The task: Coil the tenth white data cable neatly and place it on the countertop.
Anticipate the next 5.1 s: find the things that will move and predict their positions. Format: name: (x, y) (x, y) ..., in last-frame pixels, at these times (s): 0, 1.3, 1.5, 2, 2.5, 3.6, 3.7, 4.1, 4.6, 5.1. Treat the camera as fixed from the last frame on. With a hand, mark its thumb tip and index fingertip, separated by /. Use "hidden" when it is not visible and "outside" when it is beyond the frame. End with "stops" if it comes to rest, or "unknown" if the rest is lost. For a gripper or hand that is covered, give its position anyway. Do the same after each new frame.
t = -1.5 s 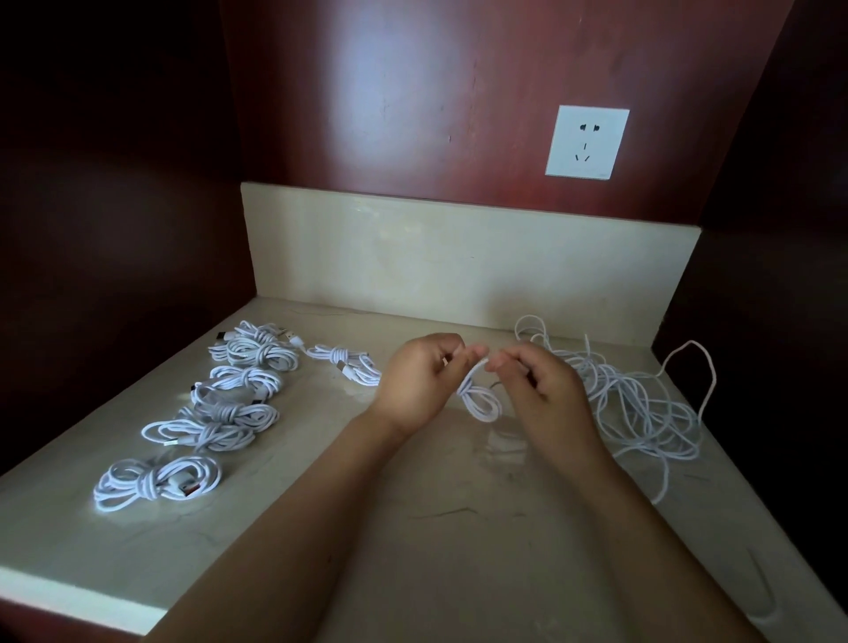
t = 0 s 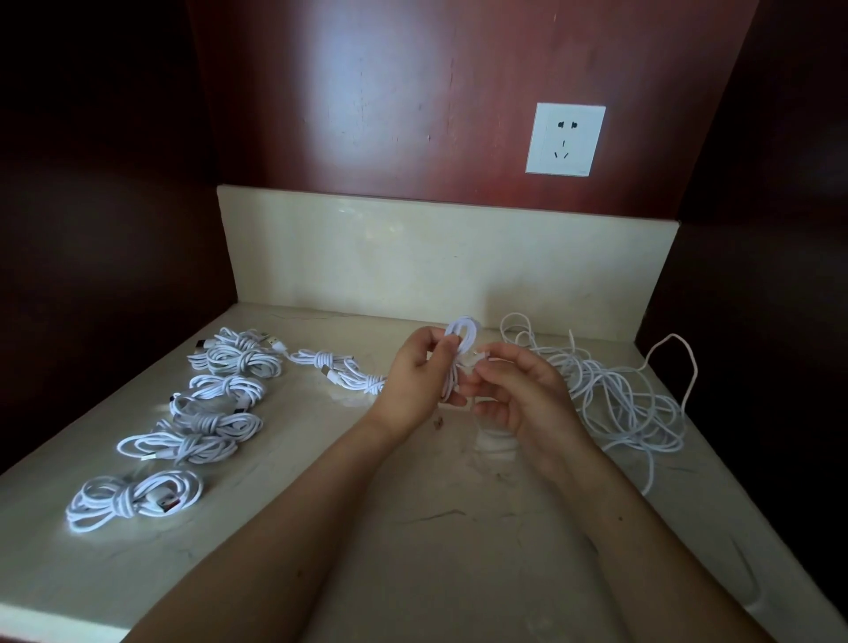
white data cable: (454, 361) (472, 374) (472, 375) (472, 369) (477, 368) (475, 367) (472, 369) (432, 380) (400, 405) (356, 396)
left hand: (452, 335)/(455, 350) (477, 348)/(492, 363) (477, 349)/(489, 357) (472, 347)/(487, 347) (475, 352)/(486, 347) (470, 355)/(477, 342) (475, 361)/(478, 349) (434, 394)/(440, 380) (391, 410)/(405, 386) (345, 407)/(357, 372)
right hand: (476, 363)/(476, 352) (493, 360)/(484, 345) (494, 362)/(484, 344) (495, 353)/(488, 340) (498, 354)/(496, 339) (492, 362)/(501, 346) (490, 365)/(487, 347) (460, 390)/(461, 382) (420, 418)/(415, 407) (372, 422)/(365, 415)

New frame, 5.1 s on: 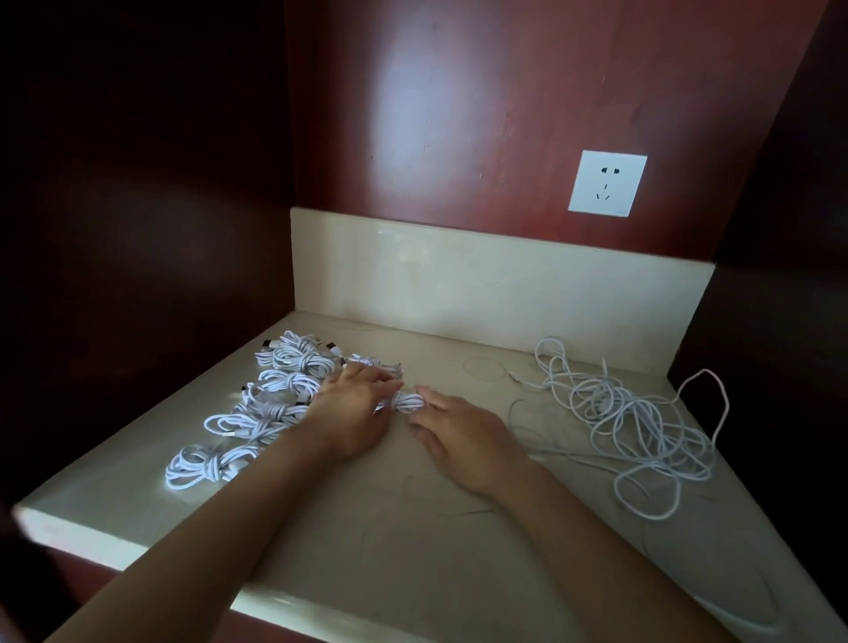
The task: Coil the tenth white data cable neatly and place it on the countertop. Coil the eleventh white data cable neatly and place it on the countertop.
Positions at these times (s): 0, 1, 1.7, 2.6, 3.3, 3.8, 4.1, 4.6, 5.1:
white data cable: (400, 402) (368, 420) stops
white data cable: hidden hidden hidden (562, 412) (525, 390) (514, 412) (515, 389) (485, 367) (484, 378)
left hand: (393, 408)/(403, 379) (598, 444)/(615, 400) (587, 420)/(604, 395) (555, 388)/(556, 360) (514, 349)/(526, 368) (509, 349)/(528, 368) (477, 317)/(500, 319) (465, 322)/(484, 319) (477, 338)/(498, 338)
right hand: (417, 424)/(409, 418) (640, 424)/(632, 395) (602, 403)/(597, 391) (571, 419)/(572, 401) (543, 352)/(528, 339) (505, 384)/(508, 383) (506, 393)/(518, 409) (492, 396)/(487, 367) (488, 390)/(490, 348)

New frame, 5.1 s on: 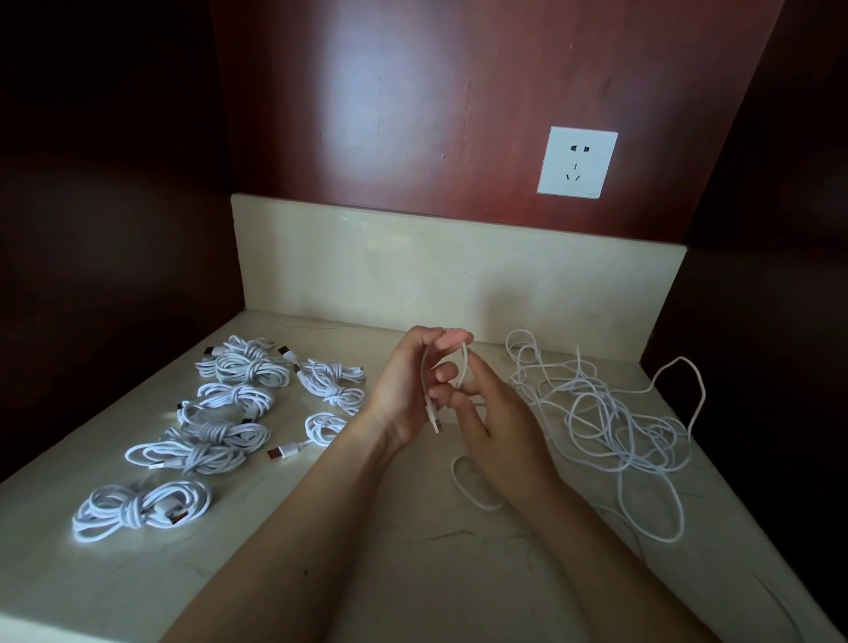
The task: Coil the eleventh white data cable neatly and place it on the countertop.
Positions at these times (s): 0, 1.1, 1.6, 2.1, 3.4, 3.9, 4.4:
white data cable: (453, 382) (432, 377) (442, 405) (463, 404) (422, 411) (455, 413) (452, 413)
left hand: (443, 338)/(467, 338) (419, 323)/(443, 310) (424, 342)/(422, 349) (464, 373)/(478, 402) (369, 329)/(383, 351) (467, 345)/(472, 409) (486, 359)/(482, 407)
right hand: (458, 395)/(459, 347) (448, 412)/(454, 432) (474, 406)/(479, 419) (477, 388)/(504, 388) (456, 419)/(456, 424) (461, 403)/(475, 400) (501, 383)/(494, 377)

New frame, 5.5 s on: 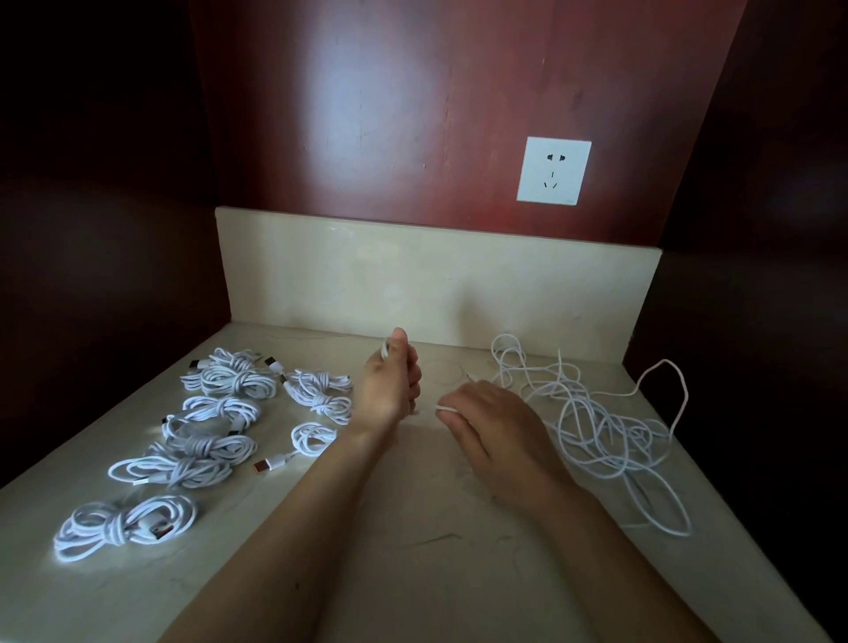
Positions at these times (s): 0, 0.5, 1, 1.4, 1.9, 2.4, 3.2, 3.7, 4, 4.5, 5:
white data cable: (413, 395) (451, 430) (437, 383) (413, 392) (446, 421) (456, 430) (460, 403) (474, 410) (466, 396) (470, 389) (475, 398)
left hand: (399, 328)/(410, 359) (483, 369)/(474, 439) (428, 335)/(466, 358) (399, 325)/(418, 356) (460, 352)/(453, 414) (486, 369)/(473, 424) (471, 386)/(477, 405) (473, 441)/(489, 384) (471, 395)/(472, 394) (471, 348)/(450, 387) (472, 362)/(446, 388)
right hand: (445, 405)/(442, 415) (477, 392)/(475, 389) (475, 393)/(472, 395) (444, 431)/(440, 432) (461, 408)/(464, 412) (511, 368)/(500, 395) (499, 390)/(479, 400) (456, 406)/(466, 430) (479, 377)/(487, 409) (484, 369)/(494, 401) (490, 370)/(490, 382)

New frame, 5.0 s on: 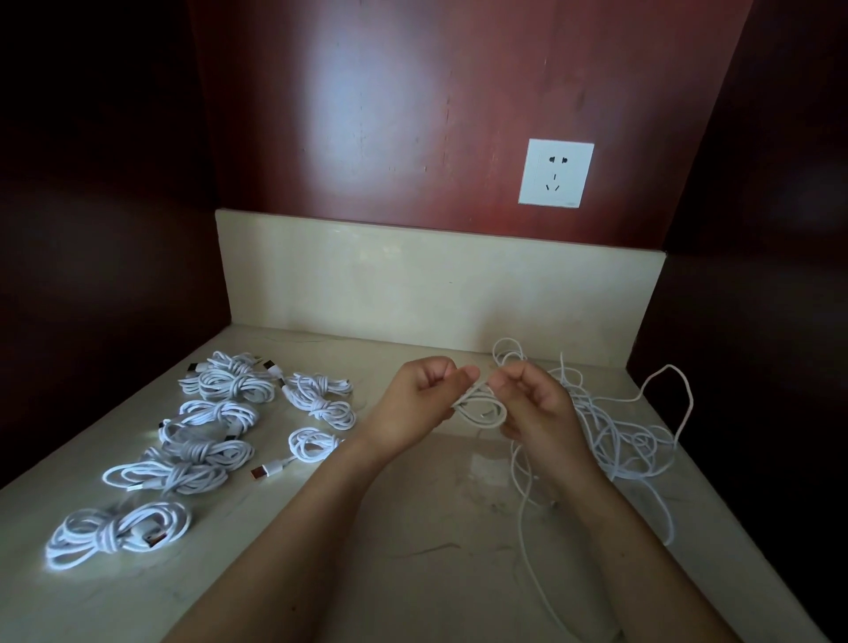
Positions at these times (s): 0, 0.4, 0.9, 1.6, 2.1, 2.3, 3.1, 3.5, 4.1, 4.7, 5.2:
white data cable: (474, 404) (458, 380) (454, 402) (445, 381) (470, 410) (466, 388) (471, 410) (449, 377) (474, 405) (443, 381) (478, 382)
left hand: (471, 367)/(444, 394) (450, 338)/(435, 376) (467, 367)/(446, 397) (431, 335)/(421, 371) (471, 365)/(444, 399) (450, 340)/(447, 379) (472, 363)/(453, 396) (427, 335)/(436, 348) (465, 361)/(470, 359) (427, 338)/(441, 348) (479, 360)/(495, 372)
right hand: (490, 376)/(490, 387) (458, 396)/(436, 414) (447, 414)/(457, 442) (441, 421)/(423, 433) (477, 384)/(479, 391) (478, 386)/(465, 390) (490, 373)/(480, 389) (440, 426)/(437, 438) (496, 376)/(489, 382) (443, 404)/(433, 420) (503, 365)/(488, 392)

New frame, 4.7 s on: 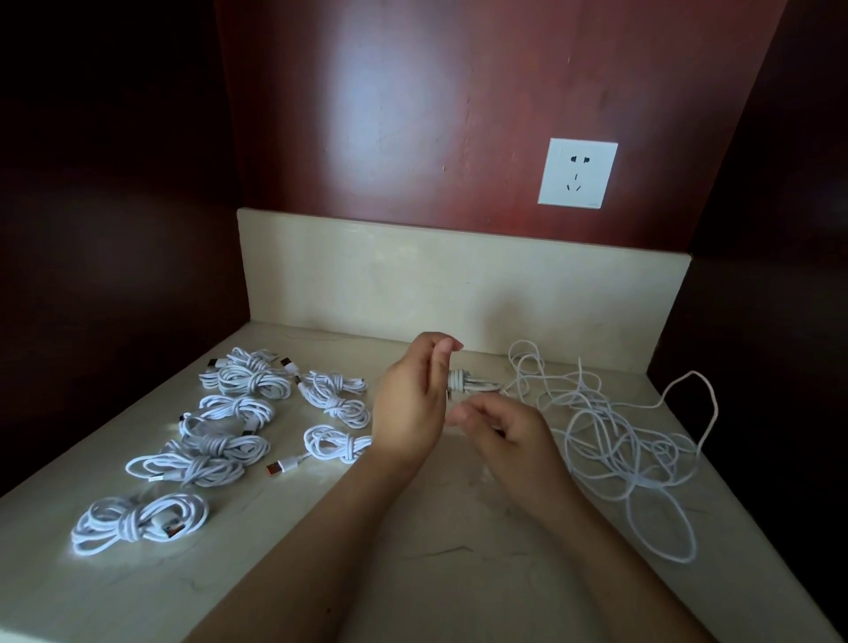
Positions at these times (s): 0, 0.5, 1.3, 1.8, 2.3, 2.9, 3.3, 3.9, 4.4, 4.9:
white data cable: (458, 382) (495, 384) (489, 384) (475, 372) (476, 385) (486, 387) (496, 385) (490, 392) (488, 390) (512, 395)
left hand: (443, 338)/(457, 349) (496, 362)/(512, 375) (492, 364)/(502, 367) (478, 353)/(483, 357) (483, 368)/(482, 370) (497, 383)/(498, 379) (508, 388)/(517, 357) (515, 402)/(517, 371) (498, 391)/(513, 383) (504, 409)/(525, 380)
right hand: (458, 406)/(448, 422) (520, 368)/(504, 395) (531, 368)/(528, 376) (541, 367)/(533, 369) (506, 377)/(497, 381) (498, 384)/(493, 400) (519, 373)/(508, 394) (512, 381)/(520, 379) (520, 381)/(499, 387) (553, 371)/(538, 373)

